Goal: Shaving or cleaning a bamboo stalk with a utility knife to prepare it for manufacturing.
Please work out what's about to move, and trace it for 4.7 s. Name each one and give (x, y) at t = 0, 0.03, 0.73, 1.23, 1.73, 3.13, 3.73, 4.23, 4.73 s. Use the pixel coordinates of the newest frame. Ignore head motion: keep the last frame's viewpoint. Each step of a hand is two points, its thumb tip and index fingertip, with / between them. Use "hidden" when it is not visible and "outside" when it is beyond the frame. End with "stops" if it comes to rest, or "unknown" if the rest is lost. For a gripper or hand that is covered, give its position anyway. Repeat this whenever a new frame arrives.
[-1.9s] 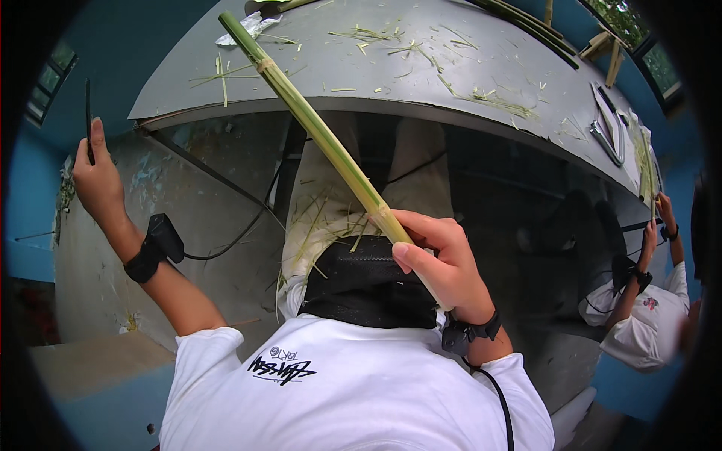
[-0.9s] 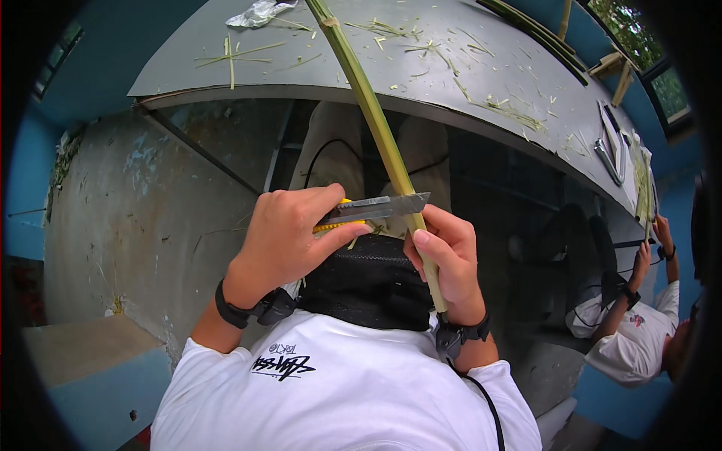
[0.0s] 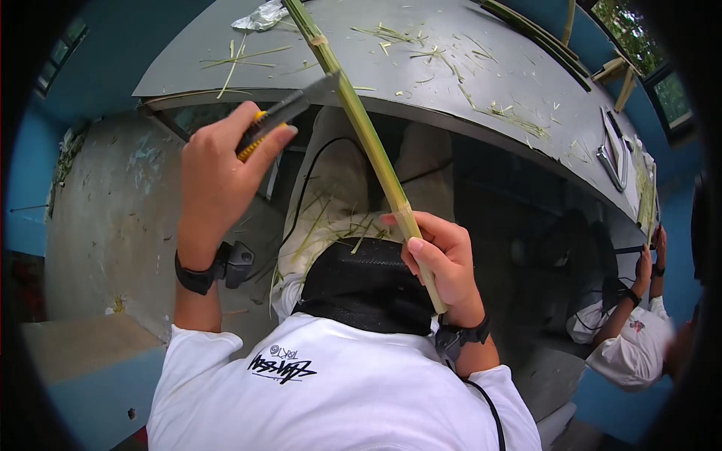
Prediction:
green bamboo stalk: (367, 135) (368, 136) (357, 125) (348, 140) (358, 123) (370, 131) (383, 115) (382, 117) (378, 119)
yellow and black utility knife: (280, 115) (307, 139) (343, 205) (298, 130) (234, 112) (337, 168) (178, 92) (360, 204) (358, 201)
left hand: (273, 123)/(233, 133) (317, 159)/(274, 156) (351, 227)/(310, 211) (307, 144)/(267, 152) (251, 125)/(218, 146) (349, 185)/(305, 183) (187, 94)/(176, 113) (362, 220)/(328, 211) (358, 218)/(320, 205)
right hand: (406, 244)/(385, 220) (406, 244)/(385, 220) (399, 241)/(375, 220) (387, 245)/(369, 233) (405, 241)/(379, 224) (400, 229)/(379, 218) (417, 229)/(398, 203) (396, 223)/(395, 194) (398, 230)/(400, 204)

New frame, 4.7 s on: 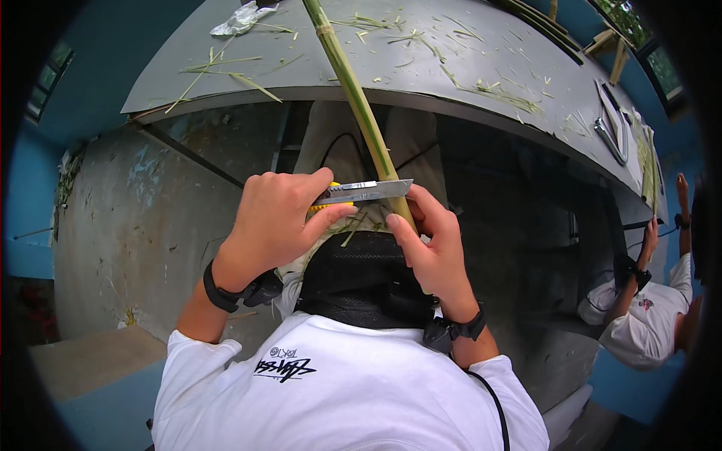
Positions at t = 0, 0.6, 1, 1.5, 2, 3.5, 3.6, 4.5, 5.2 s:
green bamboo stalk: (362, 110) (346, 114) (353, 117) (333, 134) (343, 124) (341, 126) (340, 127) (332, 127) (322, 134)
yellow and black utility knife: (347, 193) (144, 111) (351, 195) (295, 148) (234, 141) (277, 167) (304, 185) (337, 216) (328, 222)
left hand: (349, 210)/(311, 200) (155, 113)/(148, 135) (349, 213)/(321, 208) (295, 163)/(267, 172) (244, 151)/(219, 168) (284, 181)/(246, 184) (309, 199)/(268, 196) (344, 237)/(302, 229) (336, 240)/(295, 232)
right hand: (390, 219)/(391, 193) (388, 229)/(382, 193) (388, 219)/(385, 188) (385, 241)/(378, 208) (385, 227)/(377, 195) (388, 231)/(374, 196) (388, 230)/(372, 196) (387, 233)/(369, 200) (381, 242)/(370, 205)

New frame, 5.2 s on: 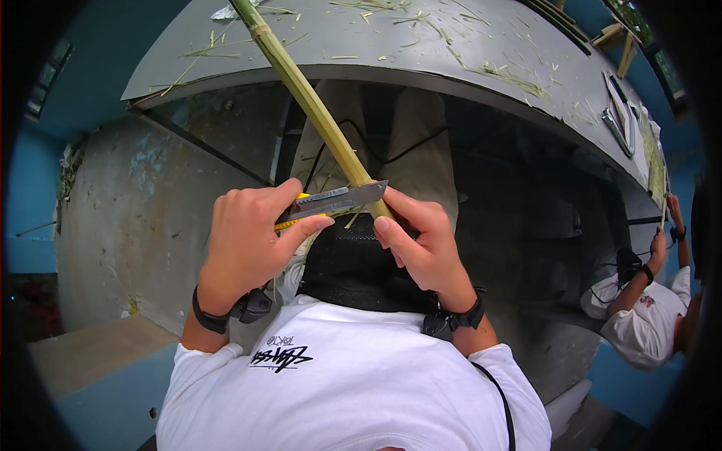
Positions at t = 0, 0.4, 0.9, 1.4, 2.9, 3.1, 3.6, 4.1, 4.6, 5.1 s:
green bamboo stalk: (317, 113) (288, 148) (327, 114) (401, 88) (388, 93) (386, 92) (384, 90) (371, 93) (350, 97) (316, 122)
yellow and black utility knife: (322, 203) (196, 104) (270, 150) (367, 174) (360, 177) (359, 176) (357, 173) (340, 141) (318, 145) (165, 111)
left hand: (330, 222)/(288, 213) (203, 112)/(181, 134) (279, 164)/(242, 171) (375, 196)/(337, 179) (365, 197)/(328, 186) (364, 198)/(327, 184) (363, 196)/(326, 179) (351, 170)/(313, 160) (330, 159)/(292, 154) (178, 108)/(170, 140)
right hand: (377, 224)/(365, 186) (368, 242)/(349, 203) (385, 220)/(376, 184) (417, 199)/(420, 161) (411, 204)/(411, 169) (409, 205)/(410, 169) (407, 204)/(407, 167) (400, 208)/(399, 168) (389, 212)/(386, 171) (382, 237)/(371, 198)

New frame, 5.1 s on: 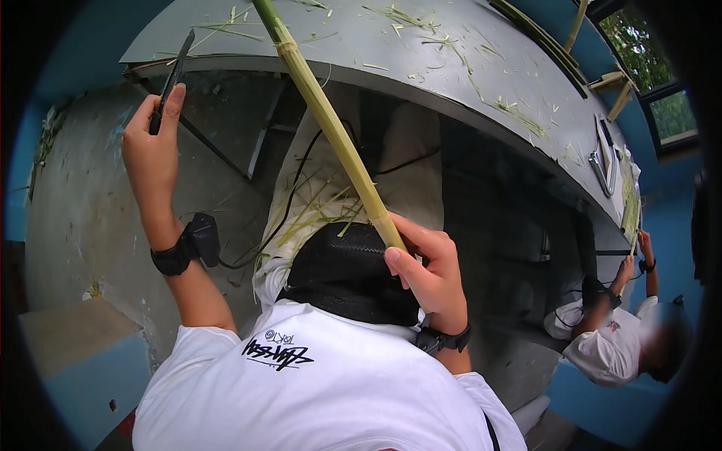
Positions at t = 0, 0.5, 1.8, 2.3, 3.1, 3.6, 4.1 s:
green bamboo stalk: (333, 129) (363, 119) (360, 113) (357, 118) (363, 120) (355, 125) (353, 123)
yellow and black utility knife: (169, 87) (325, 168) (335, 181) (315, 140) (300, 137) (334, 195) (329, 188)
left hand: (185, 86)/(169, 121) (328, 185)/(295, 170) (335, 204)/(303, 178) (318, 147)/(276, 140) (310, 153)/(271, 148) (335, 219)/(307, 189) (333, 213)/(303, 186)
right hand: (385, 254)/(377, 214) (395, 237)/(391, 200) (389, 232)/(386, 192) (387, 238)/(381, 201) (400, 239)/(384, 207) (384, 242)/(377, 209) (379, 240)/(376, 206)

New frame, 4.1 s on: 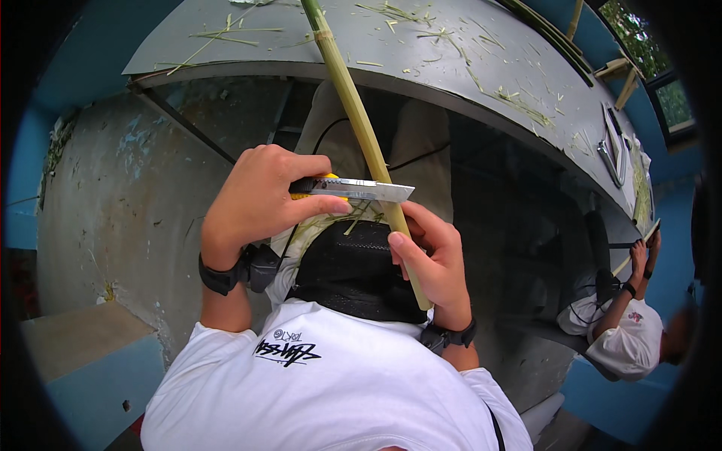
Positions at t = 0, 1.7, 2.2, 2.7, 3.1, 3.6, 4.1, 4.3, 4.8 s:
green bamboo stalk: (359, 122) (374, 119) (376, 113) (335, 141) (359, 114) (366, 118) (366, 110) (347, 133) (411, 116)
yellow and black utility knife: (338, 187) (345, 190) (345, 176) (163, 43) (253, 93) (323, 143) (306, 106) (114, 67) (308, 96)
left hand: (343, 211)/(312, 186) (349, 215)/(319, 187) (350, 201)/(313, 175) (177, 35)/(159, 68) (269, 104)/(221, 123) (336, 164)/(291, 154) (314, 119)/(266, 107) (130, 56)/(119, 85) (325, 108)/(280, 116)
right hand: (390, 238)/(386, 205) (412, 238)/(390, 209) (418, 225)/(393, 199) (420, 259)/(391, 231) (411, 240)/(389, 206) (403, 247)/(389, 208) (404, 234)/(389, 194) (420, 269)/(397, 230) (453, 238)/(412, 212)

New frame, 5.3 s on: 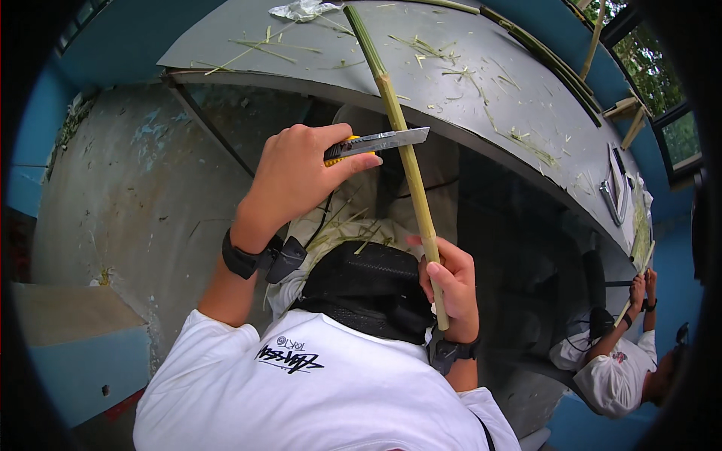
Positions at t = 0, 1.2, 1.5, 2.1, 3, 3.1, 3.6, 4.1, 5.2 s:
green bamboo stalk: (408, 158) (407, 153) (405, 153) (386, 163) (390, 166) (394, 167) (390, 169) (392, 168) (411, 169)
yellow and black utility knife: (363, 144) (254, 85) (351, 163) (370, 174) (328, 144) (334, 145) (319, 138) (313, 136) (226, 96)
left hand: (379, 162)/(338, 155) (263, 98)/(233, 122) (369, 185)/(333, 172) (388, 201)/(369, 159) (347, 164)/(317, 145) (347, 164)/(321, 148) (328, 154)/(302, 145) (317, 151)/(298, 141) (245, 101)/(223, 110)
right hand: (427, 263)/(409, 237) (434, 281)/(419, 251) (427, 290)/(413, 259) (411, 290)/(408, 262) (415, 270)/(412, 254) (416, 274)/(413, 257) (414, 271)/(412, 253) (415, 267)/(413, 253) (426, 271)/(419, 253)

